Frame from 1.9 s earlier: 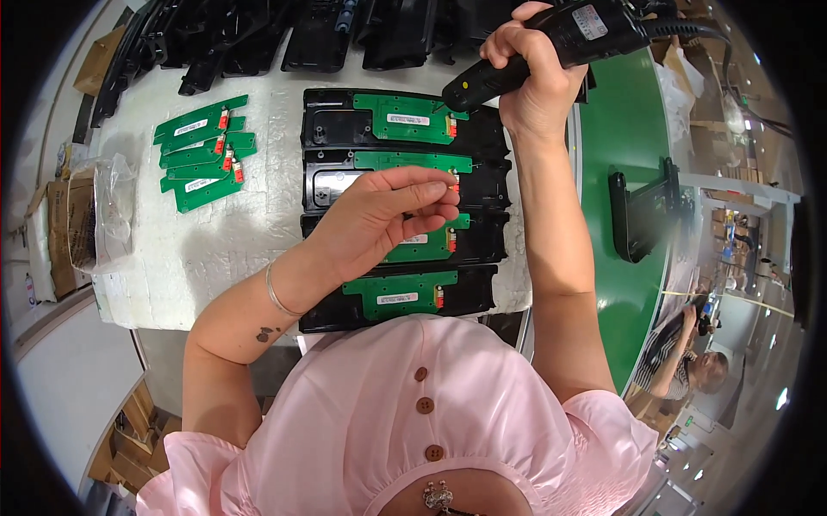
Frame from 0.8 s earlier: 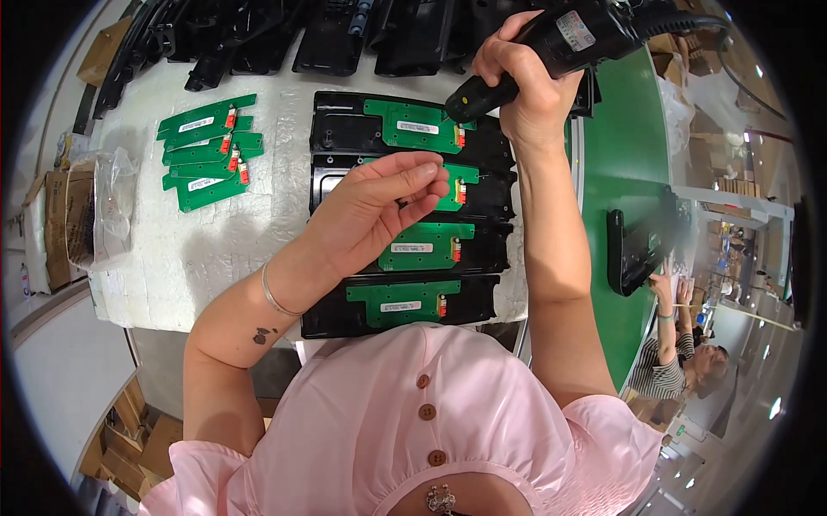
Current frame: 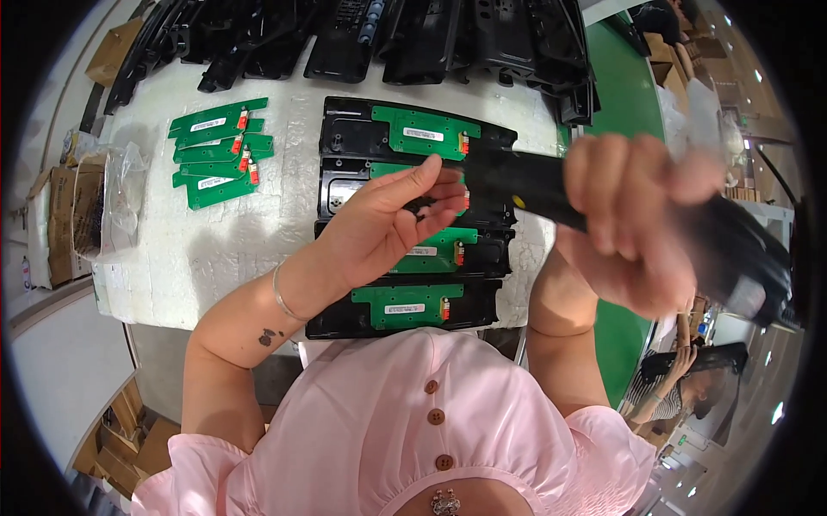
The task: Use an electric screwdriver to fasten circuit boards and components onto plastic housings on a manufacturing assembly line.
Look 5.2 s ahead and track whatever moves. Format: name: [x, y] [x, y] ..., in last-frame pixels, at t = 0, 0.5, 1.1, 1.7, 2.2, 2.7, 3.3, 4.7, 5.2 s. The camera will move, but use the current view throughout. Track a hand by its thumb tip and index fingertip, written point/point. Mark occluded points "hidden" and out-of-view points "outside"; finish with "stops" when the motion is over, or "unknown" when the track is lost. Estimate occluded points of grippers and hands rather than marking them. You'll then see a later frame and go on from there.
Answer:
black electric screwdriver: [633, 213] [531, 48] [497, 31] [602, 171] [524, 35] [489, 20] [588, 120] outside outside
handful of small black screws: [419, 206] [420, 209] [402, 198] [399, 189] [420, 202] [404, 196] [387, 171] hidden hidden
left hand: [428, 161]/[456, 178] [431, 171]/[452, 179] [419, 156]/[432, 156] [401, 140]/[423, 155] [429, 167]/[454, 170] [424, 155]/[441, 156] [390, 125]/[408, 137] [422, 163]/[438, 158] [363, 140]/[383, 128]
right hand: [609, 230]/[687, 158] [495, 41]/[491, 19] [464, 33]/[465, 18] [583, 208]/[682, 127] [495, 26]/[492, 7] [483, 22]/[479, 12] [640, 148]/[657, 52] [377, 8]/outside [489, 17]/[514, 0]

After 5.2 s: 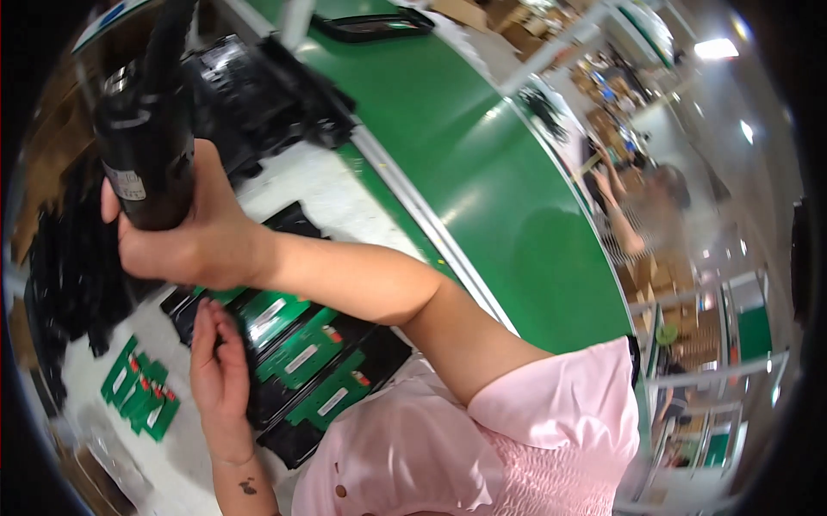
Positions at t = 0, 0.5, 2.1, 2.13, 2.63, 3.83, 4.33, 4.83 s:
black electric screwdriver: [149, 155] [216, 228] [309, 113] [310, 116] [333, 109] [261, 134] [219, 163] [184, 125]
left hand: [203, 319]/[207, 298] [196, 325]/[206, 312] [221, 326]/[230, 322] [223, 325]/[233, 321] [224, 323]/[232, 321] [182, 311]/[190, 295] [178, 309]/[184, 294] [175, 319]/[182, 297]
right hand: [130, 251]/[127, 222] [185, 308]/[176, 244] [279, 166]/[282, 142] [281, 168]/[283, 144] [303, 151]/[308, 131] [226, 150]/[223, 127] [187, 172]/[189, 156] [178, 186]/[183, 165]

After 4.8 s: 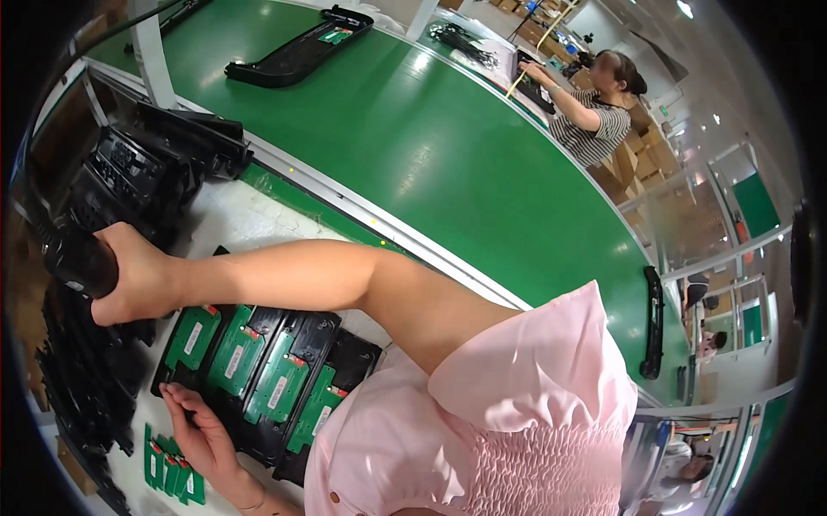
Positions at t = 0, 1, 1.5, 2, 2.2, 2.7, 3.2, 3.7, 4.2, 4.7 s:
black electric screwdriver: [80, 261] [177, 322] [162, 207] [162, 207] [154, 213] [136, 242] [181, 405] [162, 264] [153, 271] [164, 375]
left hand: [165, 400]/[162, 380] [182, 395]/[198, 379] [210, 374]/[218, 352] [215, 375]/[217, 355] [213, 375]/[215, 358] [205, 376]/[207, 362] [203, 382]/[214, 370] [218, 369]/[237, 350] [217, 372]/[225, 359] [206, 377]/[212, 364]
right hand: [100, 310]/[96, 291] [159, 400]/[142, 378] [147, 223]/[134, 206] [147, 229]/[140, 214] [144, 232]/[137, 224] [131, 255]/[122, 243] [200, 420]/[138, 393] [154, 275]/[136, 265] [147, 290]/[137, 281] [182, 381]/[113, 347]

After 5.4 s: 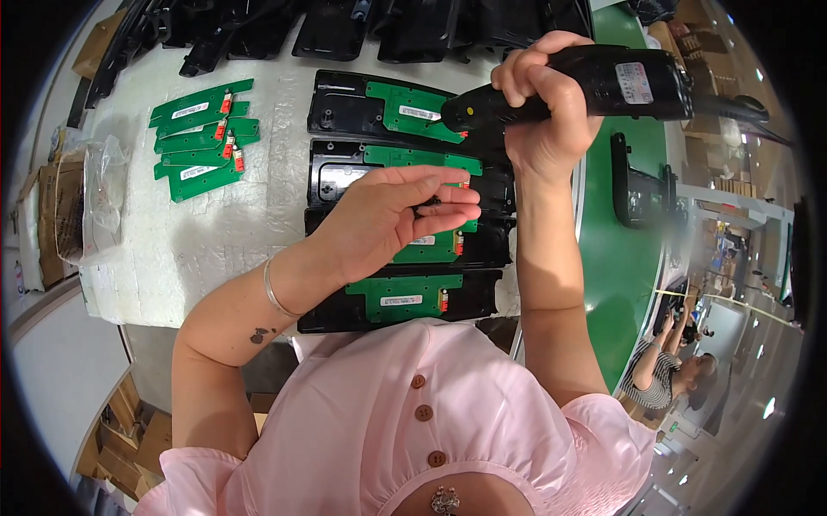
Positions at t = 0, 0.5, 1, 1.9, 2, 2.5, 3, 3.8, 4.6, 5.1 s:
black electric screwdriver: [574, 88] [553, 67] [689, 264] [660, 280] [664, 275] [634, 155] [640, 150] [637, 135] [539, 53] [562, 53]
handful of small black screws: [425, 206] [411, 213] hidden hidden hidden [381, 180] hidden hidden [338, 123] [372, 160]
left hand: [435, 167]/[462, 179] [442, 167]/[455, 175] [372, 159]/[388, 160] [369, 168]/[398, 169] [371, 169]/[393, 161] [389, 144]/[413, 149] [378, 144]/[392, 155] [347, 125]/[369, 119] [343, 78]/[361, 79] [381, 104]/[398, 107]
right hand: [544, 71]/[542, 43] [511, 59]/[511, 39] [634, 236]/[661, 191] [614, 288]/[642, 240] [630, 275]/[649, 229] [618, 162]/[630, 144] [613, 155]/[633, 138] [611, 131]/[618, 86] [487, 53]/[480, 13] [494, 57]/[501, 11]

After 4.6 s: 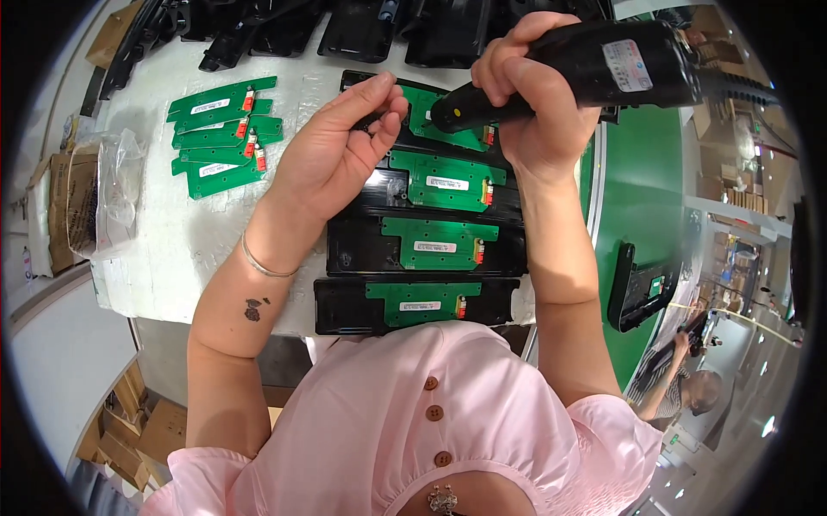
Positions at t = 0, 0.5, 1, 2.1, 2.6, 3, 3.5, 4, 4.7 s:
black electric screwdriver: [575, 71] [600, 75] [652, 280] [600, 146] [687, 321] [643, 322] [640, 159] [615, 145] [648, 293]
handful of small black screws: [366, 125] [400, 165] [436, 211] hidden hidden hidden [458, 239] [446, 243] hidden
left hand: [372, 80]/[389, 82] [411, 109]/[427, 113] [449, 161]/[460, 179] [498, 252]/[505, 256] [410, 180]/[434, 175] [420, 189]/[446, 178] [474, 204]/[492, 215] [477, 201]/[493, 218] [468, 200]/[482, 206]
right hand: [524, 67]/[519, 25] [533, 73]/[542, 27] [695, 349]/[737, 303] [514, 148]/[516, 114] [662, 317]/[687, 285] [620, 326]/[648, 282] [613, 141]/[622, 113] [584, 127]/[595, 103] [690, 353]/[722, 325]

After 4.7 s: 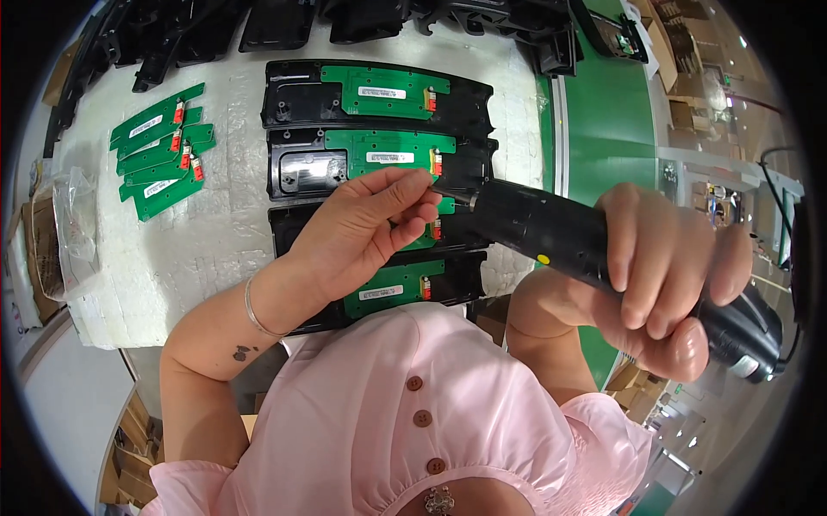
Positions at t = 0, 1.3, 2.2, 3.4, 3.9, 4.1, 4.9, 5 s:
black electric screwdriver: [627, 258] [595, 116] [623, 205] [642, 194] [632, 194] [636, 198] stops
left hand: [410, 175]/[427, 180] [419, 187]/[435, 198] [344, 149]/[364, 157] [339, 146]/[374, 132] [348, 138]/[366, 147] [371, 154]/[390, 153] [373, 153]/[373, 170] [372, 156]/[372, 173]
right hand: [686, 327]/[722, 290] [529, 106]/[543, 81] [607, 231]/[616, 177] [624, 189]/[635, 175] [612, 188]/[622, 173] [616, 192]/[627, 175] [618, 192]/[629, 173] [624, 195]/[633, 177]

